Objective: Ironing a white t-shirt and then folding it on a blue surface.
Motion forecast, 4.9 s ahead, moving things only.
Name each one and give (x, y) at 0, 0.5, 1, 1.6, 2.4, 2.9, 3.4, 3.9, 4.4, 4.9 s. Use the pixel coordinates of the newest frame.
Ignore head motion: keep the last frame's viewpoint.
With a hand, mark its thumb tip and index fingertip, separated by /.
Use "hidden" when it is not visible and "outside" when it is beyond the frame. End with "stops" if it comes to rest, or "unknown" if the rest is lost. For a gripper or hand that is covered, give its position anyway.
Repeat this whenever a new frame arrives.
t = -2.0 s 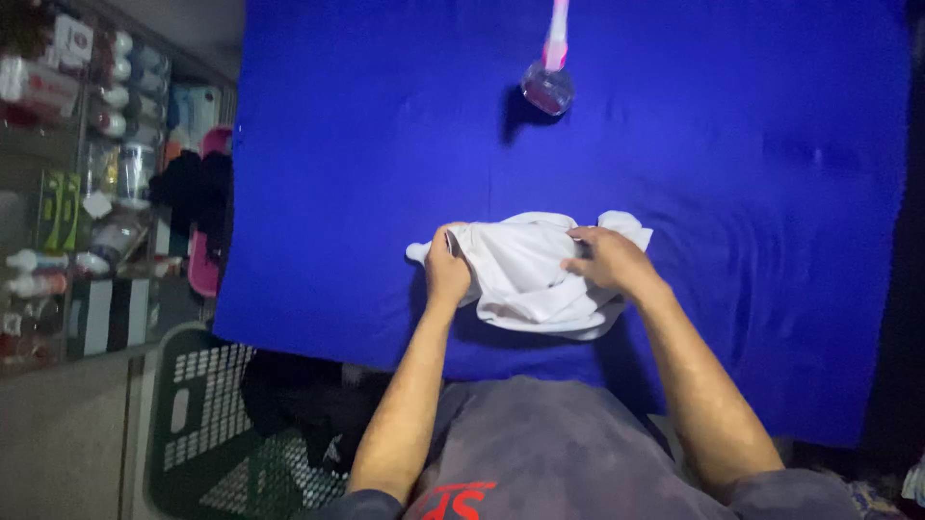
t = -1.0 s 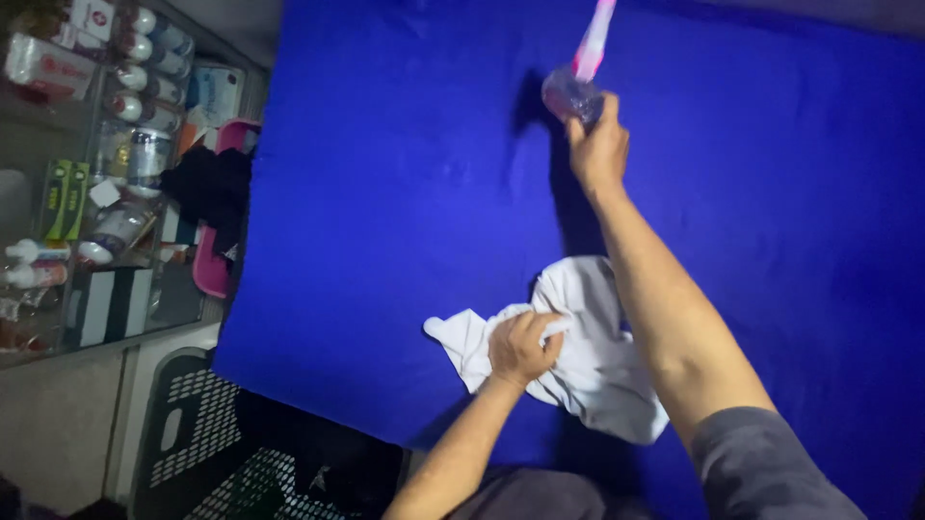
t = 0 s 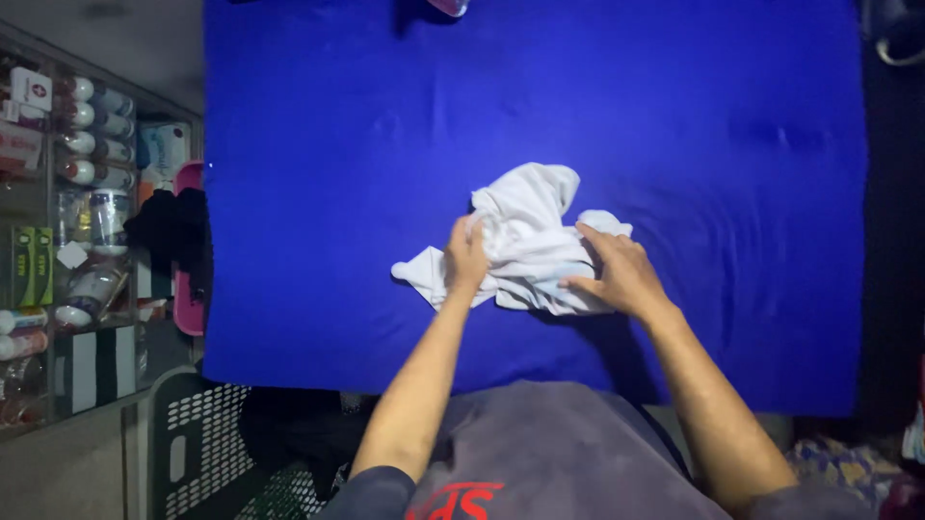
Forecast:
white t-shirt: (523, 248) (597, 255) (549, 260) (493, 265) (544, 135) (560, 142) (566, 152) (566, 238) (610, 235) (603, 225)
left hand: (478, 224)/(473, 217) (513, 244)/(515, 231) (431, 239)/(432, 218) (327, 130)/(358, 129) (527, 214)/(548, 198) (546, 244)/(542, 237) (567, 236)/(563, 234) (561, 341)/(559, 305) (624, 380)/(639, 364) (634, 360)/(641, 347)
right hand: (567, 279)/(580, 230) (699, 230)/(713, 220) (707, 240)/(716, 228) (618, 327)/(600, 316) (619, 268)/(632, 252) (667, 241)/(672, 235) (550, 258)/(554, 245) (547, 292)/(566, 209) (567, 243)/(573, 206) (576, 237)/(592, 203)

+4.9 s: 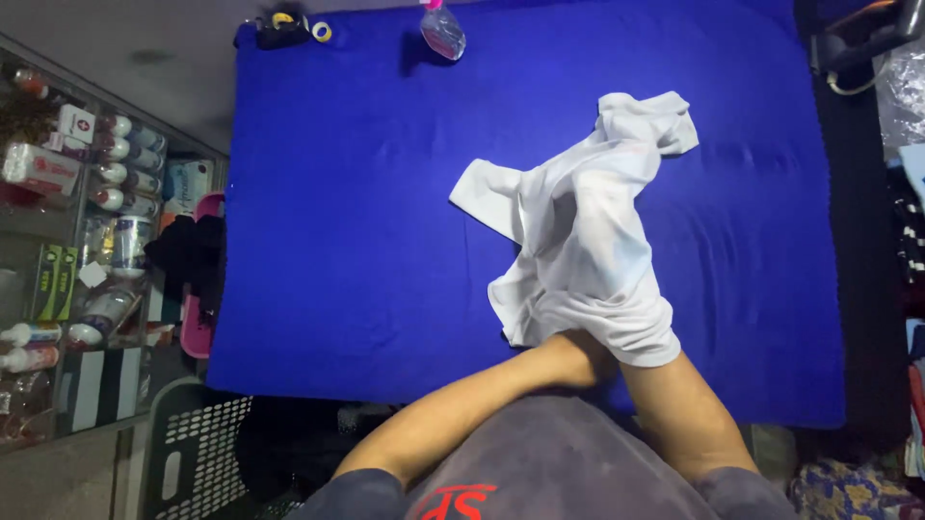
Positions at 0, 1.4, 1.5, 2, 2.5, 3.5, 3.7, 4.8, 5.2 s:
white t-shirt: (581, 224) (603, 233) (597, 223) (572, 246) (585, 254) (567, 294) (541, 295) (534, 272) (546, 256)
left hand: (621, 360)/(628, 349) (512, 282)/(513, 247) (505, 284)/(506, 249) (481, 300)/(482, 268) (586, 257)/(585, 222) (509, 261)/(519, 248) (494, 249)/(507, 242) (446, 253)/(440, 235) (425, 230)/(421, 200)
right hand: (551, 225)/(563, 192) (582, 215)/(610, 184) (592, 253)/(615, 227) (594, 235)/(612, 216) (585, 208)/(596, 197) (652, 255)/(657, 236) (686, 288)/(684, 272) (650, 242)/(636, 229) (679, 202)/(716, 188)

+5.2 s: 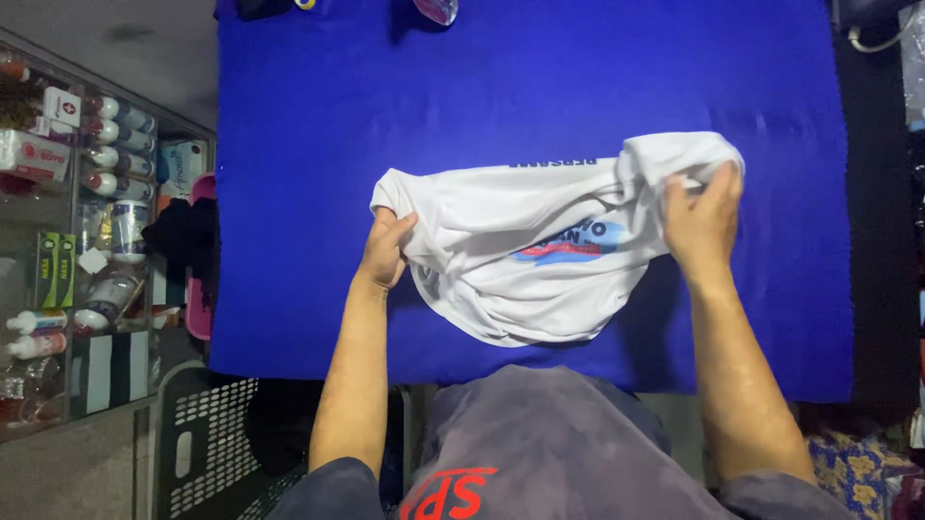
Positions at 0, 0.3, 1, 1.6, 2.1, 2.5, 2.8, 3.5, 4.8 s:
white t-shirt: (538, 238) (527, 247) (505, 247) (499, 256) (520, 259) (534, 254) (630, 211) (521, 178) (563, 184)
left hand: (412, 214)/(408, 182) (418, 222)/(414, 184) (355, 223)/(359, 212) (382, 226)/(369, 197) (423, 271)/(415, 259) (486, 293)/(471, 291) (550, 328)/(545, 320) (407, 302)/(385, 290) (478, 231)/(483, 237)
right hand: (678, 179)/(717, 163) (584, 227)/(608, 206) (621, 150)/(610, 170) (604, 201)/(601, 196) (588, 287)/(627, 233) (655, 233)/(669, 234) (793, 99)/(816, 65) (578, 221)/(581, 216) (694, 257)/(703, 255)

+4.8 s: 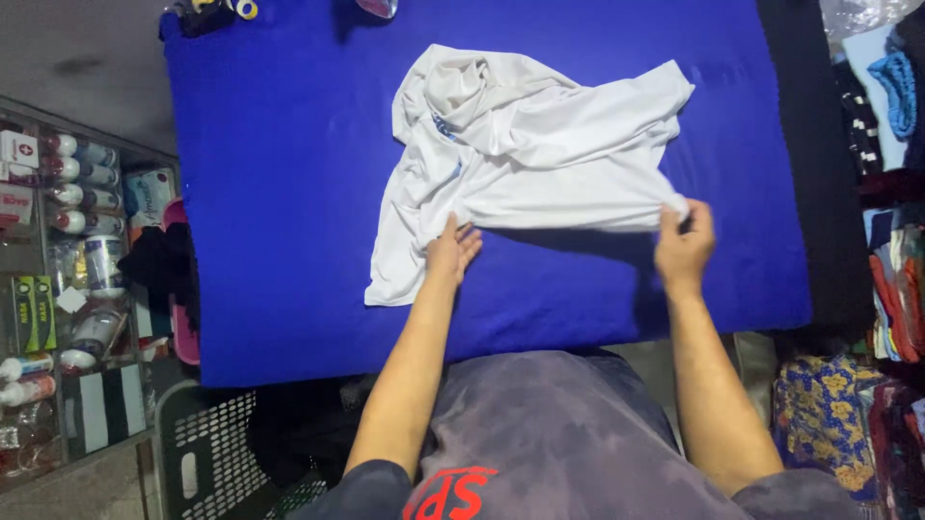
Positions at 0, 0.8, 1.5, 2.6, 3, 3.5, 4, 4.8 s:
white t-shirt: (528, 159) (531, 168) (501, 83) (500, 128) (501, 119) (509, 143) (500, 172) (524, 167)
left hand: (454, 215)/(460, 221) (437, 238)/(452, 229) (298, 102)/(311, 77) (371, 294)/(364, 289) (443, 257)/(427, 224) (421, 257)/(418, 253) (455, 253)/(437, 225) (481, 133)/(460, 100)
right hand: (657, 210)/(666, 207) (577, 230)/(563, 240) (706, 10)/outside (664, 189)/(667, 184) (662, 185)/(665, 178) (690, 215)/(690, 222) (594, 211)/(617, 174) (604, 25)/outside

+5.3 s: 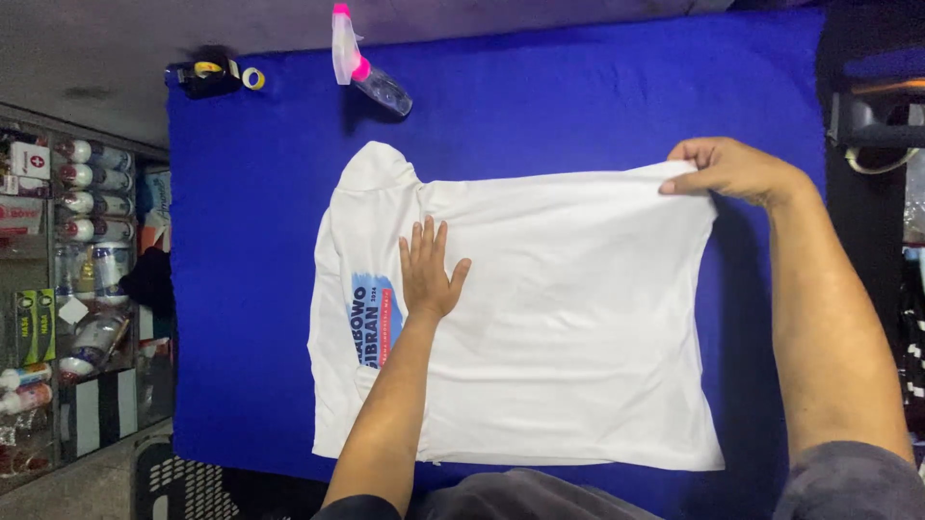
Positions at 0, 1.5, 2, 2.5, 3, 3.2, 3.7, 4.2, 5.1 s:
white t-shirt: (520, 315) (449, 309) (451, 314) (416, 308) (462, 303) (471, 304) (479, 306) (462, 309) (462, 315)
left hand: (470, 258)/(443, 222) (357, 255)/(349, 242) (358, 192)/(353, 190) (269, 153)/(253, 134) (337, 194)/(330, 188) (333, 191)/(329, 194) (349, 188)/(342, 190) (305, 213)/(302, 214) (330, 203)/(339, 201)
right hand: (661, 189)/(662, 182) (411, 249)/(400, 241) (374, 197)/(381, 185) (320, 162)/(333, 110) (392, 188)/(396, 158) (415, 182)/(416, 171) (387, 151)/(399, 140) (389, 239)/(387, 232) (370, 248)/(371, 233)

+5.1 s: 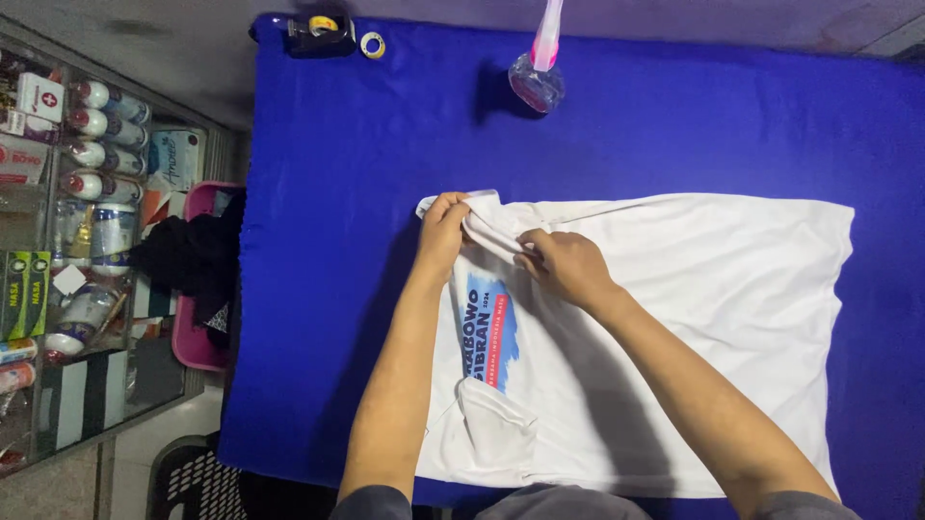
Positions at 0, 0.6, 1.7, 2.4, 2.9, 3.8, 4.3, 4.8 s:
white t-shirt: (624, 344) (625, 345) (647, 349) (659, 339) (647, 332) (654, 317) (646, 326) (639, 339)
left hand: (465, 202)/(472, 202) (427, 148)/(426, 135) (597, 206)/(596, 184) (601, 194)/(602, 167) (611, 214)/(608, 180) (616, 208)/(617, 196) (660, 330)/(657, 286) (654, 405)/(640, 358)
right hand: (521, 260)/(527, 244) (541, 172)/(564, 117) (825, 237)/(834, 212) (861, 181)/(889, 165) (835, 219)/(852, 198) (784, 203)/(817, 179) (777, 319)/(804, 295) (714, 395)/(751, 363)

